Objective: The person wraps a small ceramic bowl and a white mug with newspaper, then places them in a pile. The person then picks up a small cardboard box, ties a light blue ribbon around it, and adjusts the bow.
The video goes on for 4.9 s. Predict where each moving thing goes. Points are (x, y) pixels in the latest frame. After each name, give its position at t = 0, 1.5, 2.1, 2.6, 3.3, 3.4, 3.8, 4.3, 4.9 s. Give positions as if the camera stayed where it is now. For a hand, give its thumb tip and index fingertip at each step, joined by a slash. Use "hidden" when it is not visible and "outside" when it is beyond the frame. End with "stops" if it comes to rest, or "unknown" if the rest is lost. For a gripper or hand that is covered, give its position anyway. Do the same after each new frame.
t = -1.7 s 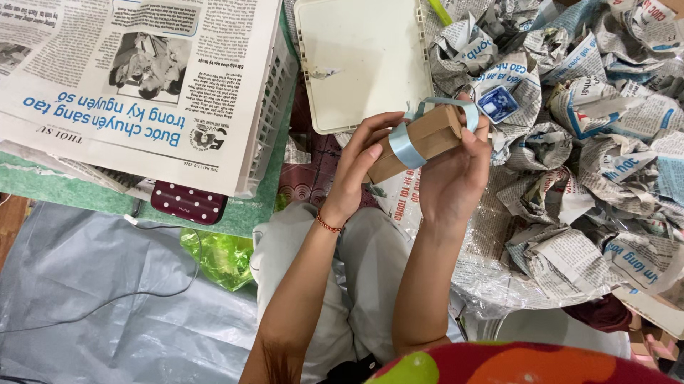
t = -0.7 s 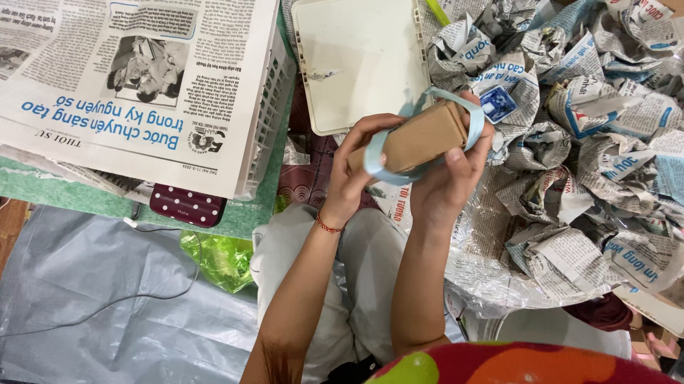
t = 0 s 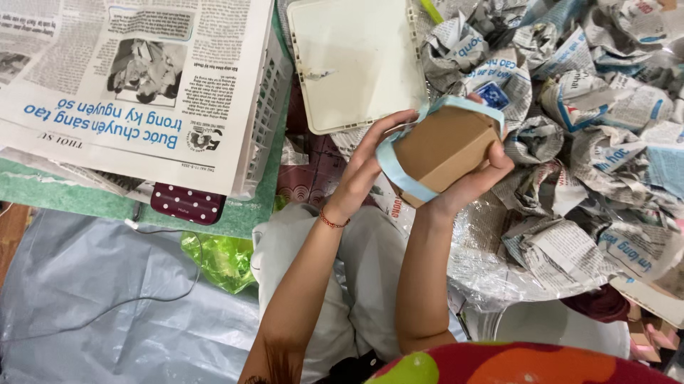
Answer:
small brown cardboard box: (441, 150) (450, 214) (457, 208) (454, 209) (453, 211) (453, 209) (457, 207) (453, 207) (459, 206)
light blue satin ribbon: (393, 167) (451, 201) (451, 203) (447, 203) (443, 205) (430, 208) (427, 206) (429, 208) (445, 204)
left hand: (384, 154)/(406, 113) (450, 209)/(473, 179) (438, 217)/(468, 183) (437, 205)/(459, 178) (436, 205)/(462, 179) (425, 202)/(440, 172) (427, 200)/(427, 190) (440, 210)/(449, 181) (447, 203)/(444, 201)
right hand: (499, 143)/(483, 101) (461, 216)/(467, 204) (488, 217)/(483, 215) (461, 218)/(475, 206) (463, 211)/(476, 201) (463, 211)/(470, 200) (452, 214)/(457, 202) (446, 204)/(459, 201) (506, 203)/(506, 203)

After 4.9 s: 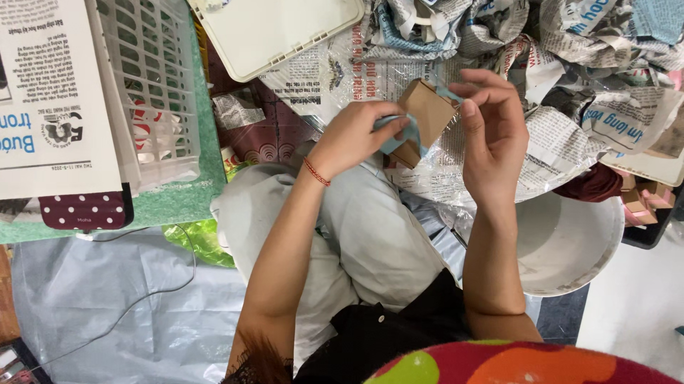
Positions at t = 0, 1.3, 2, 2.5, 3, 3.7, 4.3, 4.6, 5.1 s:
small brown cardboard box: (421, 122) (410, 130) (417, 121) (412, 124) (425, 133) (426, 134) stops
light blue satin ribbon: (402, 124) (418, 109) (429, 116) (425, 134) (428, 117) (415, 102) (427, 94) (454, 93) (421, 99)
left hand: (406, 123)/(405, 121) (423, 114)/(425, 94) (384, 150)/(402, 87) (381, 119)/(389, 91) (405, 152)/(410, 111) (421, 128)/(422, 117) (424, 114)/(415, 101) (434, 143)/(441, 103) (399, 124)/(402, 96)
right hand: (468, 102)/(469, 103) (440, 120)/(436, 108) (447, 114)/(441, 109) (438, 128)/(432, 118) (443, 110)/(436, 101) (432, 123)/(439, 102) (459, 122)/(479, 110) (429, 125)/(438, 117) (428, 139)/(441, 123)

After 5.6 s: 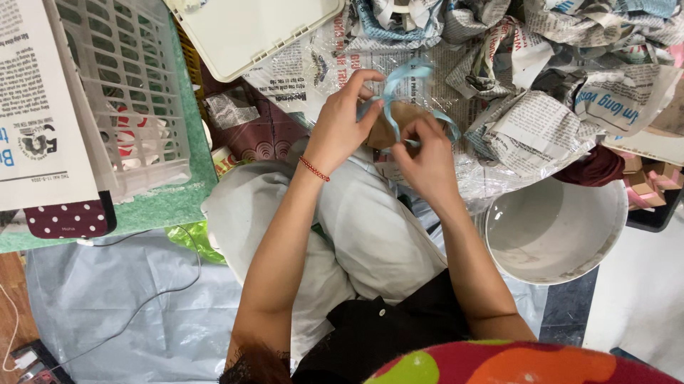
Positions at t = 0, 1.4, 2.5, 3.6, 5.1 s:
small brown cardboard box: (399, 127) (408, 145) (397, 106) (417, 114) (392, 110)
light blue satin ribbon: (395, 96) (470, 109) (335, 79) (271, 91) (347, 121)
left hand: (382, 105)/(380, 79) (393, 162)/(417, 113) (290, 61)/(318, 71) (374, 108)/(371, 106) (335, 118)/(327, 118)
right hand: (402, 144)/(408, 139) (466, 125)/(493, 110) (380, 142)/(430, 90) (394, 161)/(450, 104) (373, 135)/(417, 106)

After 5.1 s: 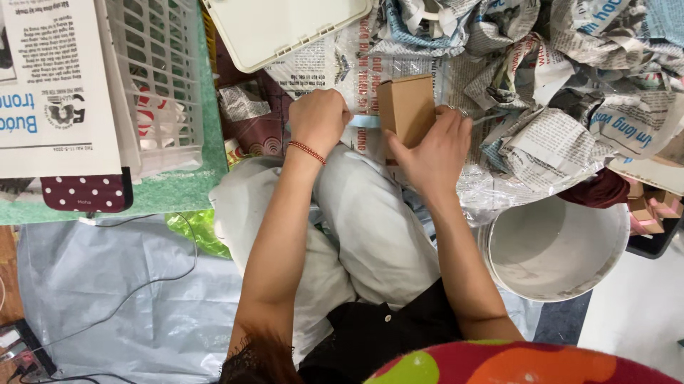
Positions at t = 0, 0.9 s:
small brown cardboard box: (407, 113) (387, 107)
right hand: (388, 136)/(434, 111) (431, 104)/(440, 111)

